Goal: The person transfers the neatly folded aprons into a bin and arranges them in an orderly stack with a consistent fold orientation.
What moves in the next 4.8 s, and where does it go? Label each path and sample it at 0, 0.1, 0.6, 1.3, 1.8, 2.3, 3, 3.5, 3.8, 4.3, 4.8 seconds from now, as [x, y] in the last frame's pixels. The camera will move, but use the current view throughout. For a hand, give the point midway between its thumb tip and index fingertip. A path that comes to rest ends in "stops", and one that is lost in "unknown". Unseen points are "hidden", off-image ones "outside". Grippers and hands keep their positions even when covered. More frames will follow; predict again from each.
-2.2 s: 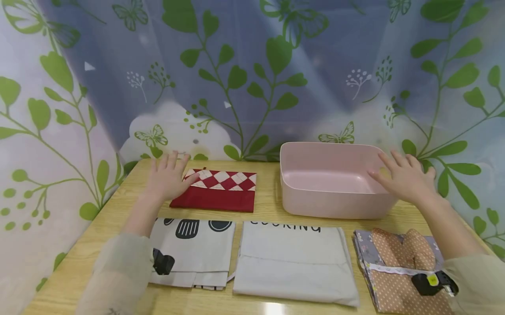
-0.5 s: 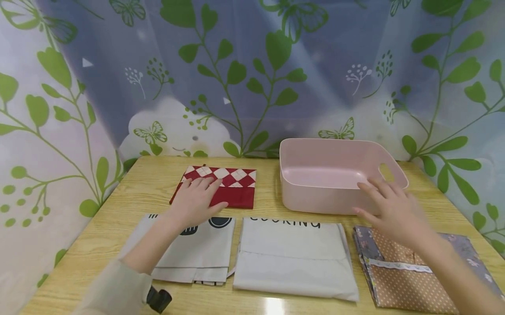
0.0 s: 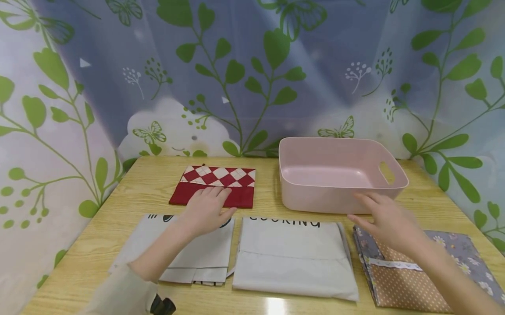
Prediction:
left hand: [234, 199] [236, 201] [239, 213] [247, 224] [251, 231] [253, 235] [250, 220] [245, 216] [248, 222] stops
right hand: [345, 202] [345, 206] [339, 218] [336, 231] [336, 236] [334, 235] [338, 229] stops

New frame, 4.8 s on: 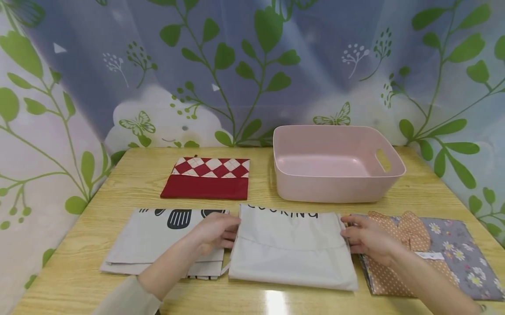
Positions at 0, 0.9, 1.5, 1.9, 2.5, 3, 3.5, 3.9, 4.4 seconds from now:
white folded apron with COOKING lettering: [291, 246] [289, 248] [286, 243] [286, 236] [292, 225] [293, 217] [294, 211] [298, 201] [309, 190]
left hand: [244, 217] [239, 219] [238, 213] [234, 205] [238, 197] [240, 189] [241, 183] [244, 172] [253, 164]
right hand: [337, 222] [336, 227] [337, 226] [337, 218] [345, 208] [348, 202] [349, 197] [353, 187] [365, 177]

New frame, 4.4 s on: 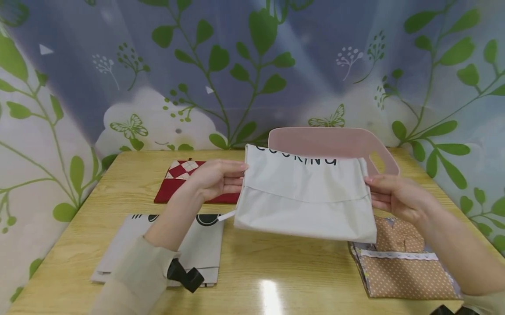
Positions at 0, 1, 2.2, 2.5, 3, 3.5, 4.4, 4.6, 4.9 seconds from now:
white folded apron with COOKING lettering: [305, 193] [318, 173] [328, 160] [330, 156] [333, 150] [333, 149] [333, 151] [332, 153] [318, 170]
left hand: [248, 167] [262, 149] [273, 139] [274, 137] [278, 133] [282, 131] stops
right hand: [360, 180] [368, 157] [371, 144] [372, 138] [372, 132] stops

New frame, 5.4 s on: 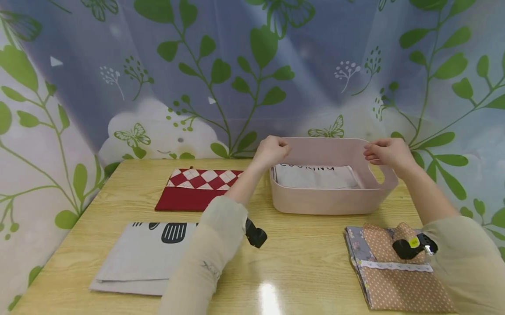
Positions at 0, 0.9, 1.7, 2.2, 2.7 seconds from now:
left hand: [283, 152] [291, 164] [314, 189] [329, 207] [342, 224]
right hand: [359, 146] [358, 162] [378, 177] [396, 185] [408, 193]

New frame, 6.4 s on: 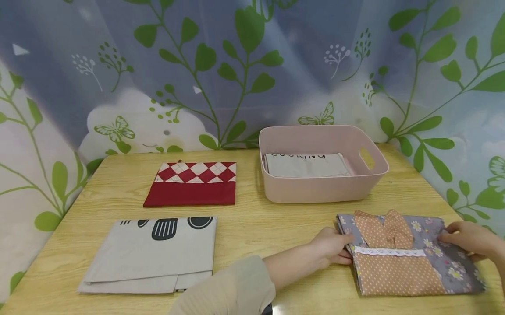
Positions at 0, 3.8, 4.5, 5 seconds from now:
purple floral apron with orange polka-dot pocket: [407, 254] [407, 228] [392, 203] [377, 190]
left hand: [351, 235] [344, 204] [327, 182] [314, 173]

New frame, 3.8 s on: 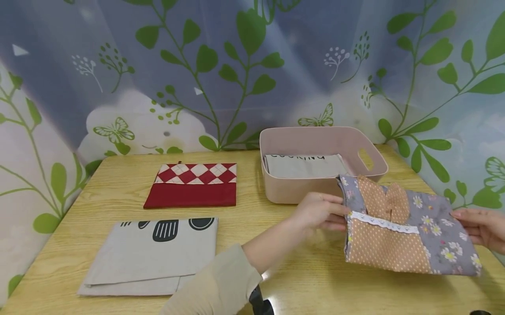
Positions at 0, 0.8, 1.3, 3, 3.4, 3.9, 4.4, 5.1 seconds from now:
purple floral apron with orange polka-dot pocket: [407, 227] [392, 202] [377, 190] [344, 168] [340, 165] [337, 160] [335, 155] [328, 149]
left hand: [345, 204] [328, 183] [315, 173] [286, 153] [285, 150] [281, 145] [280, 141] [276, 135]

